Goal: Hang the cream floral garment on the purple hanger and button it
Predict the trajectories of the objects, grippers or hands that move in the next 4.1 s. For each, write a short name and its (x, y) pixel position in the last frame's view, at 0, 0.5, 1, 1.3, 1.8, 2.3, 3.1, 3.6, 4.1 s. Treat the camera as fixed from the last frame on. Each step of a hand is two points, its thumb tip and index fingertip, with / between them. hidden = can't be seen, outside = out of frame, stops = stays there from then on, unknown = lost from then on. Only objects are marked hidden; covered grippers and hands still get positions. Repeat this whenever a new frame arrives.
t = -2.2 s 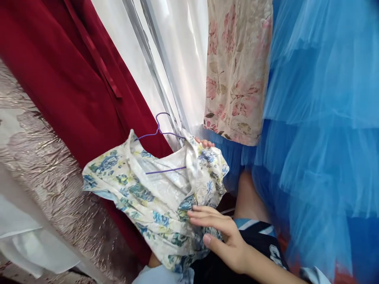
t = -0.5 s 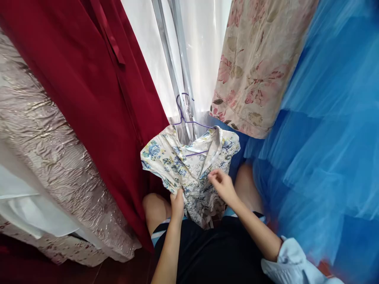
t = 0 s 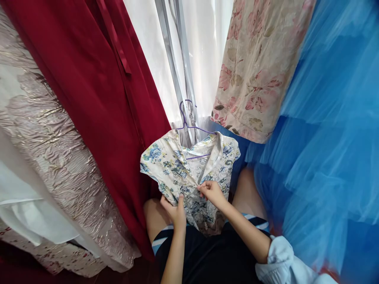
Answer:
cream floral garment: (191, 175) (191, 172) (195, 171) (197, 173) (193, 179) (192, 175) (208, 206) (213, 208) (222, 176)
left hand: (181, 195)/(168, 190) (199, 195)/(201, 198) (216, 195)/(218, 198) (219, 197)/(222, 199) (185, 143)/(188, 137) (165, 124)/(168, 127) (189, 174)/(190, 177) (208, 190)/(213, 189) (193, 194)/(190, 196)
right hand: (197, 186)/(199, 191) (195, 187)/(200, 194) (190, 144)/(194, 153) (189, 136)/(193, 145) (189, 142)/(191, 147) (190, 163)/(192, 166) (191, 202)/(189, 190) (213, 192)/(215, 190) (238, 138)/(243, 139)

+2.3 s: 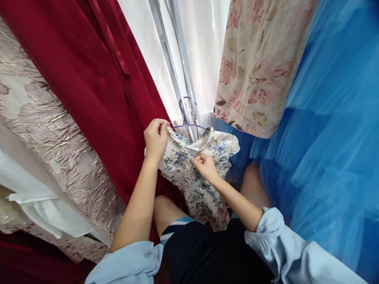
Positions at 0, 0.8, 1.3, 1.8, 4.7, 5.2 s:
cream floral garment: (194, 174) (212, 204) (217, 206) (225, 174) hidden hidden
left hand: (165, 124)/(169, 126) (192, 172)/(193, 176) (212, 188)/(217, 187) (196, 192)/(194, 193) unknown
right hand: (193, 161)/(195, 164) (194, 200)/(193, 188) (216, 190)/(218, 188) (241, 134)/(246, 135) (208, 245)/(195, 249) (215, 214)/(207, 217)

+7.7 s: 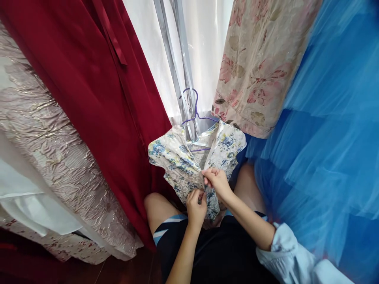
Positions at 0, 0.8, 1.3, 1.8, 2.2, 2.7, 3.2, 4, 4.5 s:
cream floral garment: (197, 162) (197, 163) (200, 171) (198, 168) (209, 170) (213, 172) (211, 199) (197, 184) (196, 179)
left hand: (204, 194)/(204, 199) (202, 182)/(202, 184) (199, 124)/(199, 126) (147, 141)/(147, 142) (174, 170)/(174, 170) (201, 164)/(202, 165) (207, 167)/(208, 167) (150, 174)/(153, 179) (145, 149)/(152, 149)
right hand: (202, 171)/(205, 180) (202, 128)/(202, 132) (203, 134)/(203, 138) (213, 171)/(214, 175) (215, 177)/(215, 181) (213, 167)/(216, 145) (207, 181)/(211, 186) (222, 147)/(215, 141) (211, 150)/(212, 151)

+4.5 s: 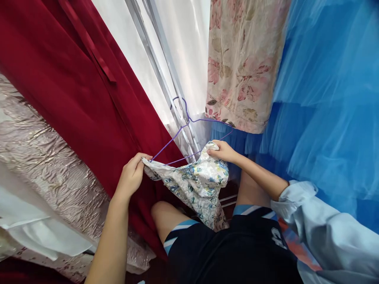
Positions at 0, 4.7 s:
cream floral garment: (198, 183) (185, 182)
left hand: (144, 161)/(151, 160) (171, 199)/(184, 187)
right hand: (210, 152)/(210, 153) (205, 196)/(204, 194)

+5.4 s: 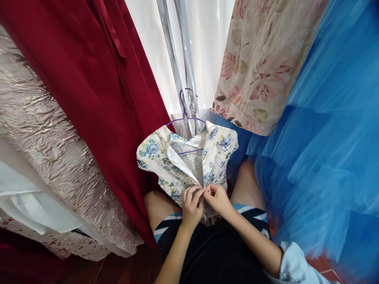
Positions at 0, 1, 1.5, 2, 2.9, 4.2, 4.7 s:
cream floral garment: (188, 166) (197, 164) (199, 163) (196, 170) (186, 156) (242, 178) (236, 166)
left hand: (200, 197)/(204, 191) (192, 134)/(192, 133) (191, 126)/(192, 126) (188, 135)/(195, 132) (124, 135)/(116, 131) (222, 199)/(219, 192) (209, 192)/(210, 191)
right hand: (204, 193)/(207, 197) (208, 191)/(210, 194) (209, 182)/(208, 179) (189, 137)/(191, 140) (202, 172)/(205, 176) (238, 150)/(236, 151) (237, 128)/(235, 127)

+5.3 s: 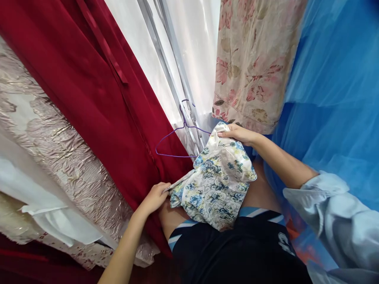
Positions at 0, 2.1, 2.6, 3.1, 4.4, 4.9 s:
cream floral garment: (214, 181) hidden hidden (201, 169) (207, 165) (207, 162)
purple wire hanger: (187, 142) hidden hidden (200, 135) stops
right hand: (218, 137)/(216, 138) (202, 228)/(195, 210) (208, 222)/(205, 226) (217, 185)/(216, 186) (220, 194)/(223, 198) (221, 192)/(220, 191)

